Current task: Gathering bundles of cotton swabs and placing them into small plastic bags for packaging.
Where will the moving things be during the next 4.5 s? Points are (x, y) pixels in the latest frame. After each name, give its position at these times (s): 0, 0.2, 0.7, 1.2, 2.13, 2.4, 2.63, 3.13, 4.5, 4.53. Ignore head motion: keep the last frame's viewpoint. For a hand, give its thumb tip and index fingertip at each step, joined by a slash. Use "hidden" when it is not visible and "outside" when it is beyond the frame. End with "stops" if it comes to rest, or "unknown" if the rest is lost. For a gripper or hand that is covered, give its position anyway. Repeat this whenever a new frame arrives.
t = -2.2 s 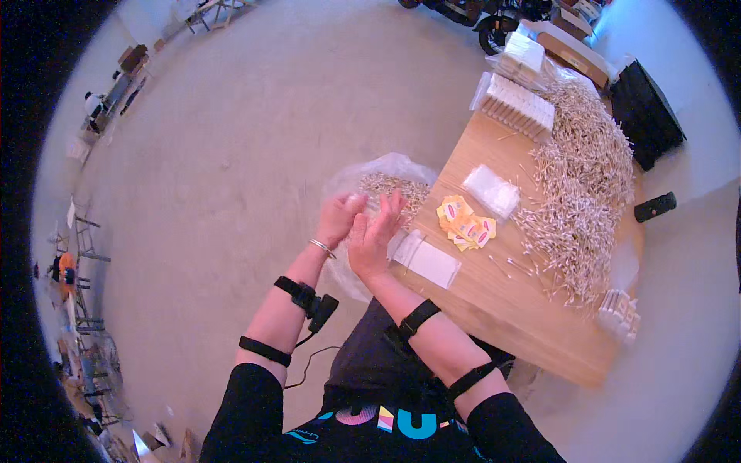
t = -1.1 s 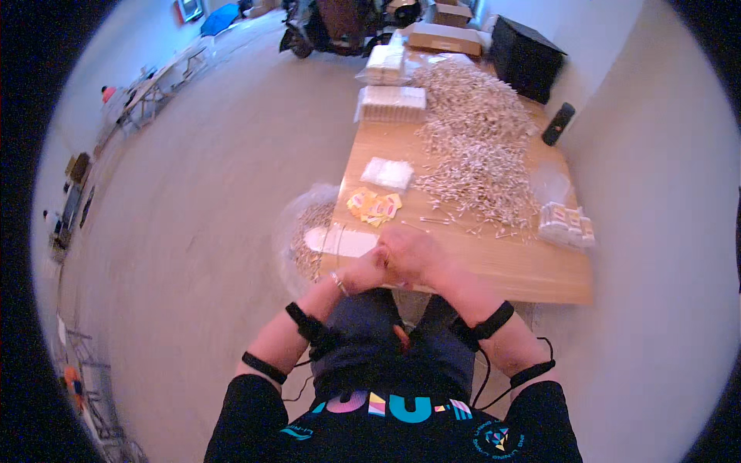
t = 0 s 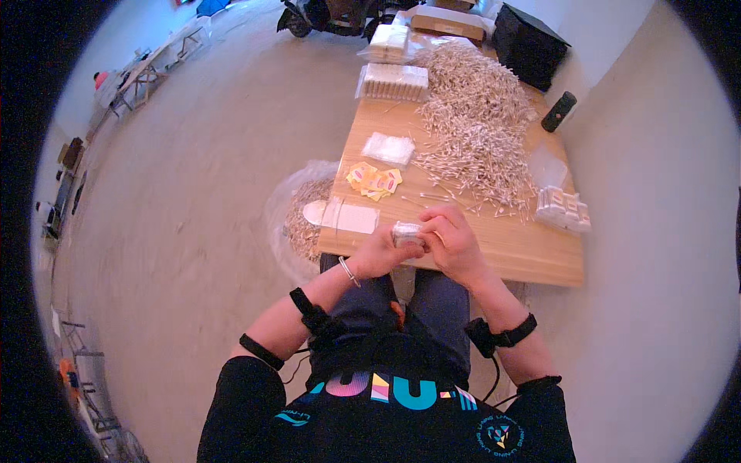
small labeled bag filled with cotton swabs: (406, 235) (410, 237) (414, 234) (410, 240) (418, 236) (421, 248) (422, 236) stops
left hand: (421, 251)/(423, 247) (423, 254)/(425, 248) (426, 251)/(429, 242) (424, 255)/(425, 245) (418, 229)/(417, 222) (417, 241)/(416, 238) (417, 233)/(416, 225) (419, 238)/(417, 239) (415, 245)/(412, 236) (415, 245)/(412, 236)
right hand: (425, 235)/(428, 232) (426, 237)/(431, 231) (427, 230)/(430, 223) (409, 232)/(413, 232) (425, 232)/(427, 232) (427, 241)/(429, 242) (428, 232)/(431, 232) (427, 241)/(430, 242) (425, 245)/(425, 238) (425, 245)/(425, 238)

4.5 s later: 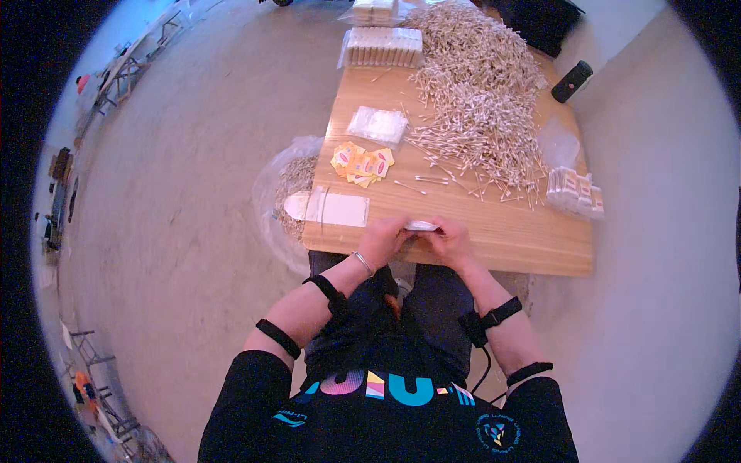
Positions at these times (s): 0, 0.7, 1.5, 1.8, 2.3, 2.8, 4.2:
left hand: (410, 233)/(407, 222) (409, 227)/(410, 221) (411, 221)/(410, 213) (411, 223)/(411, 214) (409, 221)/(409, 213) (415, 221)/(414, 214) (419, 219)/(417, 222)
right hand: (422, 233)/(422, 224) (435, 230)/(431, 221) (422, 223)/(428, 214) (421, 221)/(426, 214) (421, 220)/(426, 216) (433, 223)/(438, 218) (428, 223)/(429, 225)

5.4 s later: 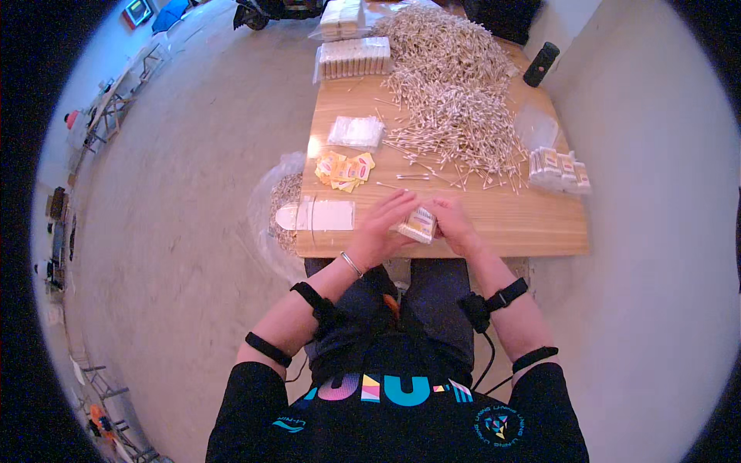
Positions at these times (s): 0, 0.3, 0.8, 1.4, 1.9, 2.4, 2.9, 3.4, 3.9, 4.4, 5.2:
small labeled bag filled with cotton swabs: (418, 225) (417, 230) (534, 203) (570, 211) stops
empty small clear plastic bag: hidden hidden hidden hidden hidden (362, 136) (369, 132) (333, 167) (305, 193) (295, 194) (289, 190)
left hand: (410, 232)/(418, 204) (417, 240)/(425, 221) (388, 234)/(387, 219) (385, 233)/(381, 223) (397, 233)/(395, 223) (408, 234)/(407, 223) (412, 232)/(410, 221) (341, 184)/(325, 182) (313, 199)/(280, 195) (305, 199)/(306, 197) (300, 200)/(294, 194)
right hand: (424, 202)/(421, 213) (416, 213)/(415, 222) (531, 217)/(526, 214) (570, 221)/(564, 221) (472, 159)/(471, 159) (376, 129)/(386, 115) (391, 122)/(394, 117) (359, 159)/(359, 157) (320, 177)/(327, 185) (307, 187)/(317, 192) (314, 198)/(325, 199)

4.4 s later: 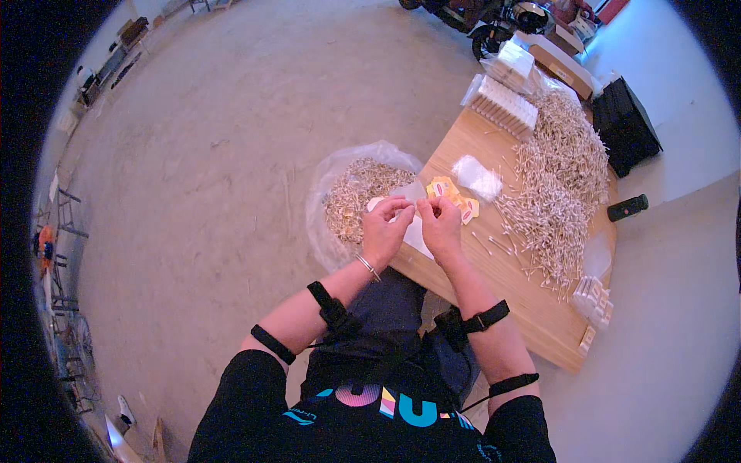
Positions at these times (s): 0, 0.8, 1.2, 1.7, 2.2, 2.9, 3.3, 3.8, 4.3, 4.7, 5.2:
empty small clear plastic bag: (406, 198) (406, 193) (397, 189) (371, 185) (348, 191) (364, 201) (366, 196) (361, 202) (360, 204) (370, 207) (370, 207)
small bunch of cotton swabs: hidden hidden hidden hidden hidden hidden hidden hidden hidden (513, 217) (484, 254)
left hand: (411, 208)/(409, 205) (407, 206)/(404, 197) (395, 201)/(396, 196) (382, 204)/(373, 192) (349, 193)/(353, 200) (365, 212)/(365, 211) (367, 214)/(359, 212) (378, 224)/(367, 219) (374, 227)/(358, 219) (414, 241)/(421, 213) (471, 261)/(477, 252)
right hand: (420, 200)/(422, 208) (419, 213)/(427, 220) (414, 213)/(420, 218) (396, 203)/(400, 204) (376, 195)/(378, 196) (390, 207)/(387, 203) (390, 203)/(393, 201) (392, 206)/(392, 204) (393, 206)/(392, 202) (498, 220)/(507, 208) (485, 269)/(493, 251)

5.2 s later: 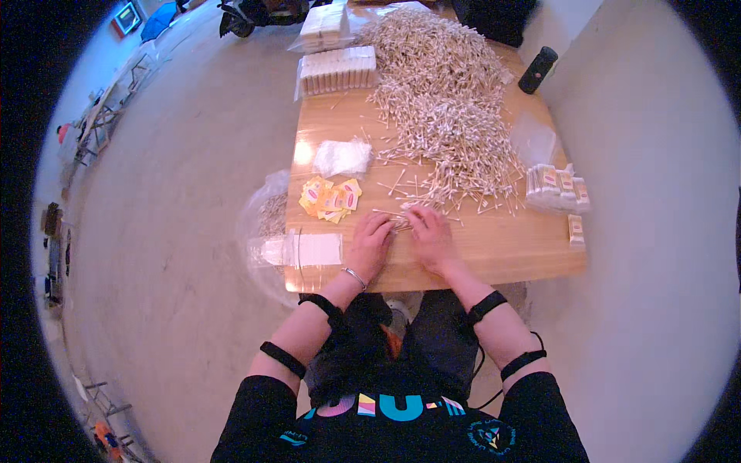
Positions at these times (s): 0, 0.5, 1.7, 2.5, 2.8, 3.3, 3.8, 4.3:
small bunch of cotton swabs: (401, 220) (402, 222) (406, 233) (403, 230) (396, 229) (408, 229) (390, 231) (384, 235)
left hand: (391, 235)/(391, 224) (386, 233)/(387, 217) (394, 242)/(400, 236) (399, 242)/(393, 214) (399, 238)/(383, 206) (399, 243)/(393, 213) (373, 225)/(371, 205) (363, 217)/(364, 202)
right hand: (413, 232)/(408, 210) (431, 212)/(428, 198) (418, 214)/(417, 207) (406, 194)/(404, 189) (404, 200)/(399, 195) (433, 220)/(433, 204) (386, 250)/(394, 215) (376, 263)/(388, 221)

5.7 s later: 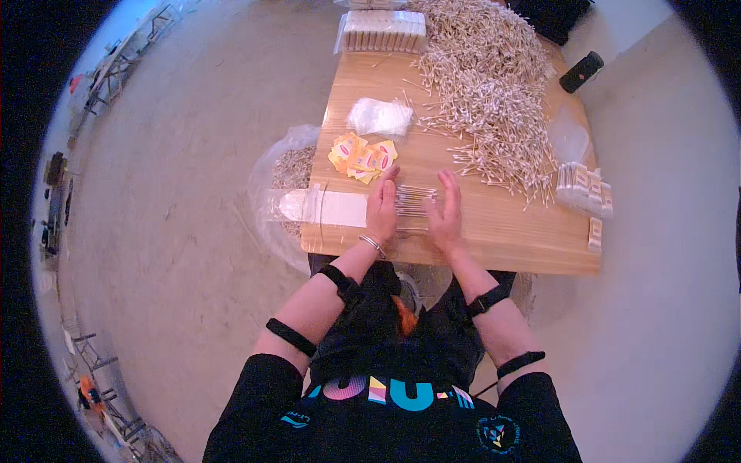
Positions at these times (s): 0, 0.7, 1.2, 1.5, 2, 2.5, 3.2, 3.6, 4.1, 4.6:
right hand: (421, 202)/(439, 174) (423, 204)/(435, 178) (426, 200)/(422, 190) (426, 200)/(423, 190) (425, 201)/(424, 185) (423, 200)/(420, 188) (431, 194)/(438, 176) (410, 220)/(426, 189) (398, 229)/(420, 192) (397, 230)/(418, 192)

